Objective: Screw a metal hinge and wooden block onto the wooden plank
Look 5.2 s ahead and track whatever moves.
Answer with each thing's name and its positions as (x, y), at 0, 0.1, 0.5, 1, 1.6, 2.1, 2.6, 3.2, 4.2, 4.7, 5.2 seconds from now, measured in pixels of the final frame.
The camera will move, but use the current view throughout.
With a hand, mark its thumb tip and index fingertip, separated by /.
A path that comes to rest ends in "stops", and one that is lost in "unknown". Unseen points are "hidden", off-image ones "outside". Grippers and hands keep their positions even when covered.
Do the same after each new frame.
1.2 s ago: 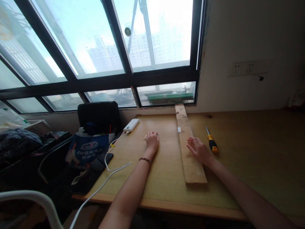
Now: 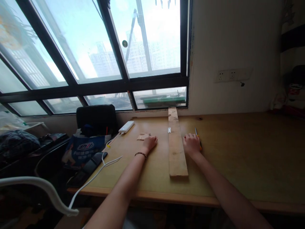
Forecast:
yellow and black screwdriver: (198, 139) (198, 136) (199, 134) (195, 130) (178, 110) (180, 110) (177, 114) stops
small dark screw: hidden hidden (156, 144) (160, 142) (165, 135) (169, 129) stops
left hand: (157, 138)/(155, 141) (159, 139)/(156, 142) (157, 138)/(155, 143) (162, 134)/(162, 138) (170, 129)/(171, 131) stops
right hand: (185, 138)/(186, 140) (191, 138)/(191, 137) (198, 138)/(196, 136) (197, 131)/(195, 125) (172, 112)/(180, 108) (178, 105)/(179, 112) (173, 111)/(175, 116) (173, 112)/(176, 116) (171, 114)/(175, 115) (170, 115)/(173, 113) (170, 114)/(174, 113)

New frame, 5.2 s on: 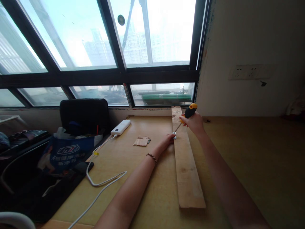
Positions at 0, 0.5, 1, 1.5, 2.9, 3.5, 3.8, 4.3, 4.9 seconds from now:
yellow and black screwdriver: (186, 117) (185, 116) (185, 116) (184, 118) (183, 119) (183, 118) (184, 117) (184, 115) (196, 135)
right hand: (180, 117)/(185, 115) (180, 117)/(186, 115) (182, 115)/(187, 115) (181, 117)/(186, 115) (179, 120)/(185, 113) (178, 117)/(187, 112) (180, 120)/(186, 113) (182, 115)/(190, 112) (200, 136)/(194, 132)

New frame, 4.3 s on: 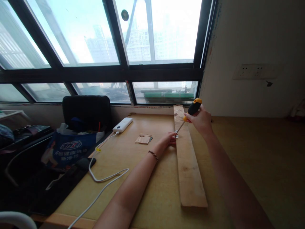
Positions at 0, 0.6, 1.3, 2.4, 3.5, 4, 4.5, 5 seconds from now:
yellow and black screwdriver: (190, 113) (200, 134) (208, 148) (205, 143) stops
right hand: (185, 114)/(193, 110) (203, 135)/(197, 131) (209, 148)/(203, 146) (194, 140)/(186, 133) (187, 138)/(181, 134) (184, 137)/(180, 135) stops

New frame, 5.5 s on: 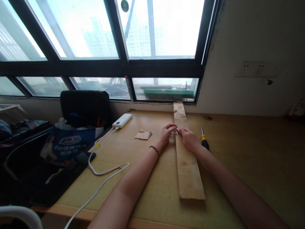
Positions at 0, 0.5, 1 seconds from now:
left hand: (176, 127)/(176, 125) (171, 127)/(169, 125) (179, 135)/(177, 131)

